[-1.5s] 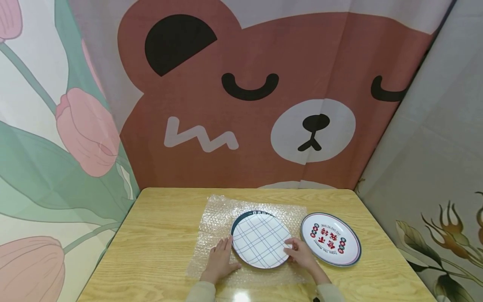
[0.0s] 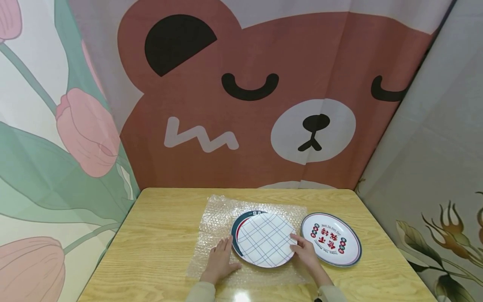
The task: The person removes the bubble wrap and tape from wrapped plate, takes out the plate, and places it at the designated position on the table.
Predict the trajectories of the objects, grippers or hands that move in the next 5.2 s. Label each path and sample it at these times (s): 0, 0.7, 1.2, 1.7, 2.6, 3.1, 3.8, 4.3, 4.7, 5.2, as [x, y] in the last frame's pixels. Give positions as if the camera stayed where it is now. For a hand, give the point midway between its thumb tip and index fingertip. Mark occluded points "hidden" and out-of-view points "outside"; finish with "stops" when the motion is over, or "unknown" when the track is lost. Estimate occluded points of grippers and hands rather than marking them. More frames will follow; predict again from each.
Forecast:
white plate with blue grid pattern: [266, 240] [267, 239] [270, 238] [273, 236] [284, 233] [289, 232] [297, 231] [301, 232] [305, 233] [308, 234]
right hand: [293, 242] [293, 240] [297, 239] [301, 239] [312, 239] [315, 239] [322, 240] [327, 242] [330, 244] [332, 244]

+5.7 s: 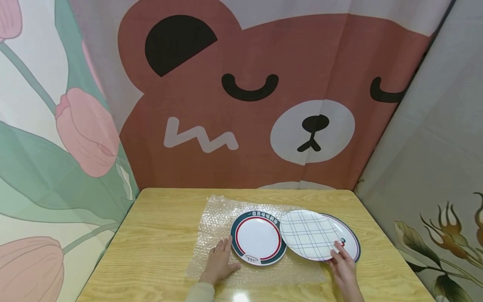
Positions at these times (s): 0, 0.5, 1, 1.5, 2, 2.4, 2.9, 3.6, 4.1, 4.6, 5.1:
white plate with blue grid pattern: [310, 235] [315, 235] [319, 236] [323, 238] [326, 239] [328, 239] [330, 240] stops
right hand: [335, 246] [340, 248] [345, 249] [349, 251] [352, 252] [354, 254] [357, 255] [360, 257] [361, 257] [365, 259] [363, 262]

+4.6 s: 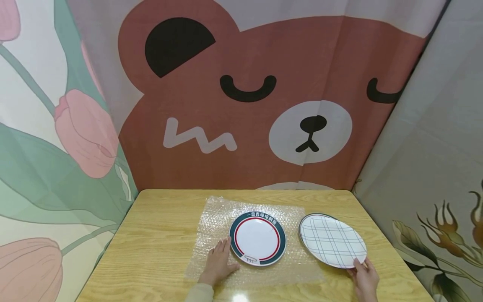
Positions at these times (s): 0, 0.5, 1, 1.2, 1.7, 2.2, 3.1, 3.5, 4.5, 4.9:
right hand: [363, 258] [361, 262] [359, 264] [359, 264] [360, 265] [365, 266] [357, 257] [349, 256] [338, 255] [336, 255]

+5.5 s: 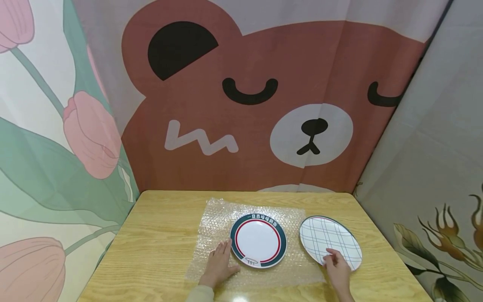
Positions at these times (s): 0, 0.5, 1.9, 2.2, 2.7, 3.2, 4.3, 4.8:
right hand: [330, 255] [323, 251] [310, 248] [308, 249] [303, 249] [298, 247] [291, 249] [285, 249]

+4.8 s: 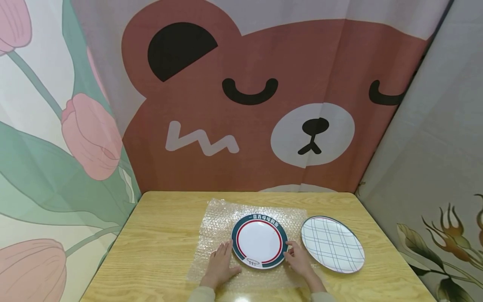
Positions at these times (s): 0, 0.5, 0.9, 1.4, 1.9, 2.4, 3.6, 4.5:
white plate with teal rim and red ring: [260, 241] [260, 241] [260, 241] [260, 241] [260, 240] [259, 241] [269, 237] [277, 233]
right hand: [287, 250] [285, 249] [283, 249] [283, 246] [284, 246] [286, 247] [296, 245] [302, 242]

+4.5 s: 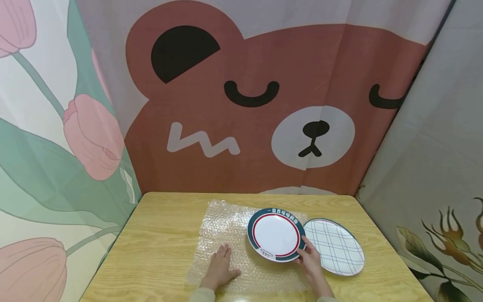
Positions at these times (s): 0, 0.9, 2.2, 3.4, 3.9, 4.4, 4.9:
white plate with teal rim and red ring: [277, 235] [289, 234] [301, 237] [311, 239] [315, 240] [318, 241] [321, 241]
right hand: [302, 244] [316, 245] [329, 250] [338, 254] [342, 255] [346, 256] [349, 257]

